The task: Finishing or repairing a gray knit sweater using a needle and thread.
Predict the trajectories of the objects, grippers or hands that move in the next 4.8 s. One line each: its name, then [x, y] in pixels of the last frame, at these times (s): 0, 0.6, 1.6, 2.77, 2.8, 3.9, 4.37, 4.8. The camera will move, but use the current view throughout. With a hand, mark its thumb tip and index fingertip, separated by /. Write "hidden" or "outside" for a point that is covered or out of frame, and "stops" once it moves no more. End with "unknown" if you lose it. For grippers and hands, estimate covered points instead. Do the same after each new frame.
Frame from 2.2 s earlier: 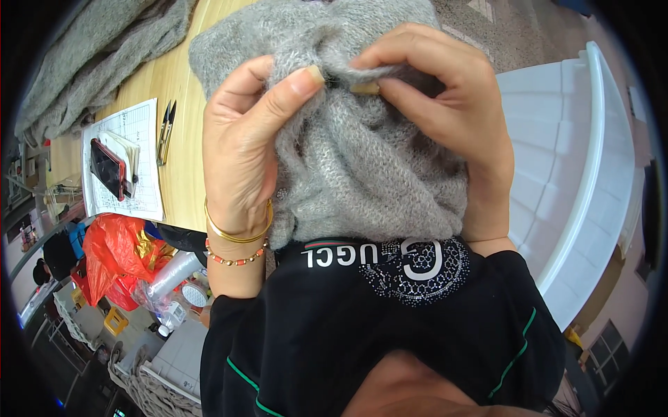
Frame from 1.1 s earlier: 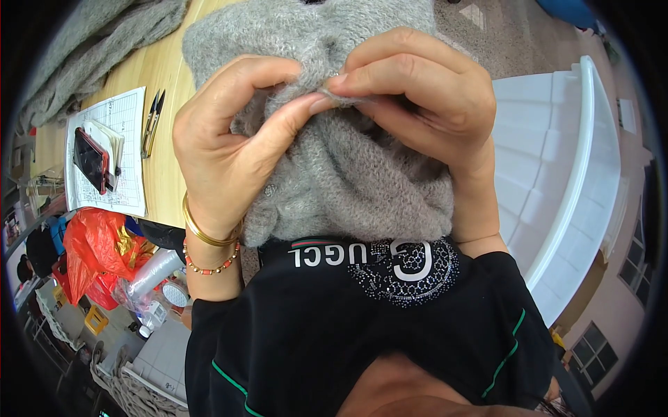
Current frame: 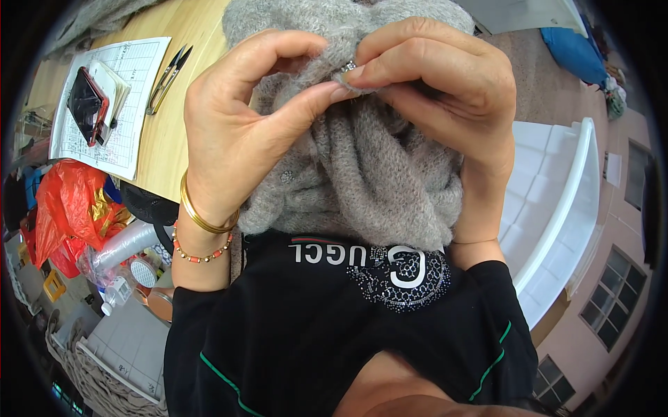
gray knit cardigan with rhinestone buttons: [355, 130] [331, 96] [367, 135] [389, 132] [391, 133] [436, 145] [416, 154] [415, 149]
left hand: [322, 99]/[315, 48] [304, 67]/[305, 46] [335, 102]/[348, 84] [307, 88]/[317, 84] [311, 92]/[320, 86] [409, 37]/[416, 36] [375, 59]/[384, 50] [375, 60]/[379, 50]
right hand: [374, 90]/[367, 75] [353, 59]/[340, 38] [392, 102]/[386, 86] [478, 110]/[476, 95] [479, 110]/[477, 95] [483, 128]/[466, 103] [411, 97]/[404, 76] [419, 99]/[415, 86]

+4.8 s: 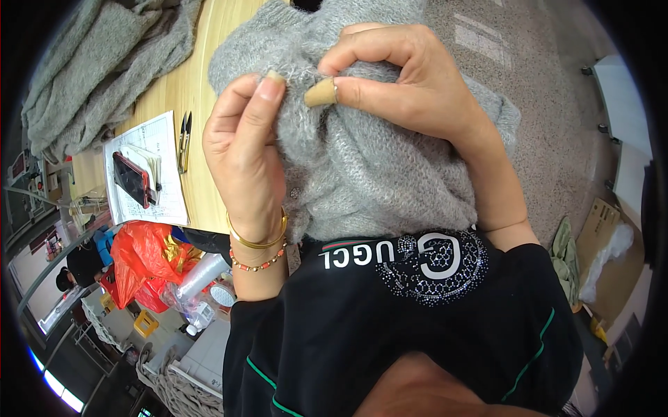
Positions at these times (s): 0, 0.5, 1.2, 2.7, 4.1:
gray knit cardigan with rhinestone buttons: [355, 136] [347, 123] [346, 129] [364, 131] [386, 237]
left hand: [269, 85]/[271, 73] [259, 78]/[270, 65] [264, 76]/[283, 67] [319, 85]/[316, 55] [360, 218]/[363, 218]
right hand: [337, 87]/[327, 78] [338, 81]/[329, 72] [330, 89]/[328, 76] [374, 104]/[365, 91] [406, 206]/[399, 191]

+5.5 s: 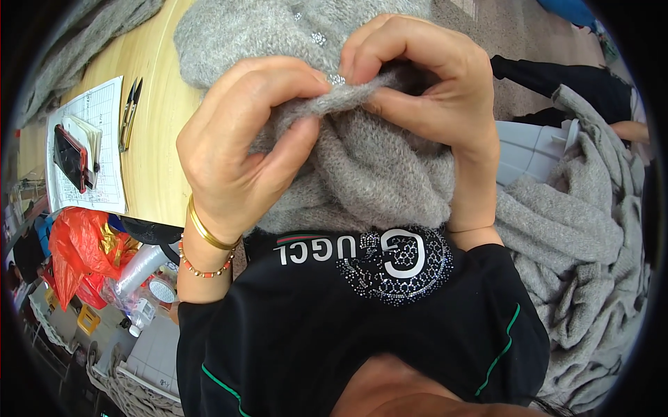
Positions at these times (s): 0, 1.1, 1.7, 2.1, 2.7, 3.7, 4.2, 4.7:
gray knit cardigan with rhinestone buttons: [344, 130] [402, 140] [409, 136] [404, 135] [372, 86] [396, 99] [427, 58] outside
left hand: [300, 112]/[312, 82] [293, 77]/[298, 53] [309, 85]/[328, 70] [317, 92]/[333, 78] [284, 34]/[294, 25] unknown
right hand: [368, 98]/[364, 79] [366, 94]/[357, 72] [357, 101]/[359, 92] [354, 100]/[356, 79] [399, 140]/[394, 133] outside unknown

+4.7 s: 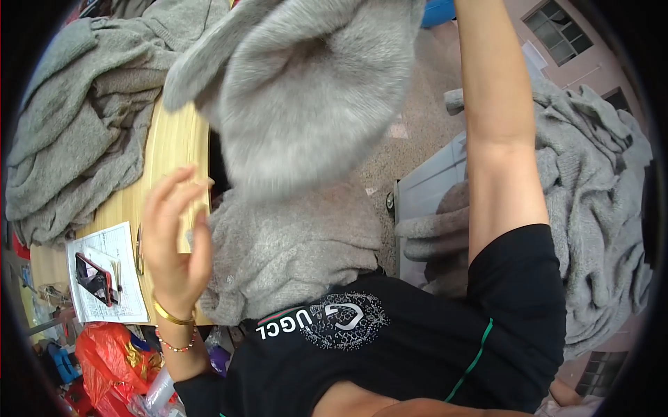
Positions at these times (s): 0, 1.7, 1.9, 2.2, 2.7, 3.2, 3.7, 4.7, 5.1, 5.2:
gray knit cardigan with rhinestone buttons: [292, 250] [292, 250] [292, 250] [273, 259] [280, 248] [297, 229] [248, 219] [303, 264] [304, 271] [305, 271]
left hand: [193, 215]/[200, 185] [170, 251]/[167, 239] [165, 256]/[164, 252] [207, 262]/[202, 261] [206, 228]/[213, 221] [239, 242]/[235, 232] [91, 234]/[93, 213] [243, 235]/[239, 229] [239, 243]/[249, 234] [246, 243]/[253, 235]

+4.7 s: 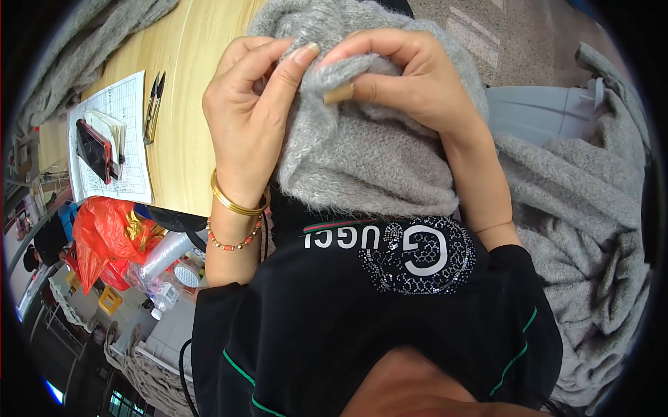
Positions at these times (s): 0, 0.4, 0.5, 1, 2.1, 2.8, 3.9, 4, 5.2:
gray knit cardigan with rhinestone buttons: [365, 130] [369, 147] [371, 147] [386, 151] [375, 148] [371, 151] stops
left hand: [303, 57]/[298, 48] [293, 62]/[317, 53] [308, 65]/[326, 58] [350, 98]/[353, 74] [341, 106]/[327, 77] [340, 116]/[331, 89] [324, 141]/[331, 124] stops
right hand: [349, 90]/[325, 65] [382, 112]/[352, 84] [398, 106]/[381, 88] [397, 112]/[396, 107] [402, 102]/[380, 84] [377, 99]/[363, 88] [382, 123]/[377, 120] [382, 122]/[376, 119] [387, 112]/[376, 110]

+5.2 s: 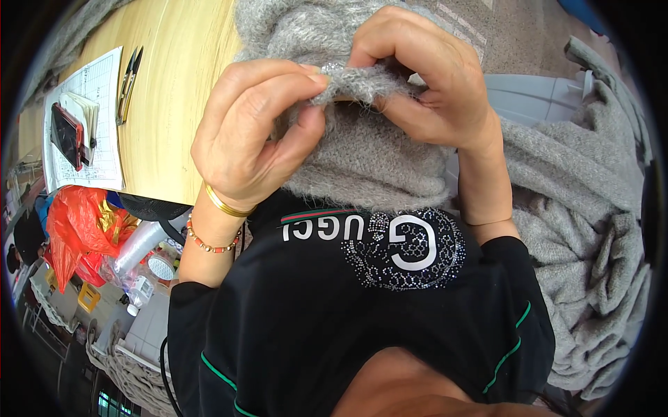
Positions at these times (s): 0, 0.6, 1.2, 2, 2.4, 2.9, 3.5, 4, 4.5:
gray knit cardigan with rhinestone buttons: [360, 120] [361, 121] [362, 127] [366, 125] [368, 131] [357, 108] [355, 108] [369, 110] [370, 111]
left hand: [308, 96]/[322, 77] [319, 93]/[314, 65] [306, 105]/[322, 86] [322, 102]/[337, 93] [322, 120]/[347, 113] [250, 54]/[267, 37] [282, 52]/[290, 41] [280, 44]/[284, 34] [277, 37]/[294, 28]
right hand: [378, 72]/[369, 63] [388, 88]/[366, 64] [376, 70]/[361, 69] [375, 89]/[337, 48] [384, 96]/[335, 47] [413, 70]/[393, 11] [405, 56]/[375, 33] [340, 65]/[335, 63] [348, 62]/[332, 47]

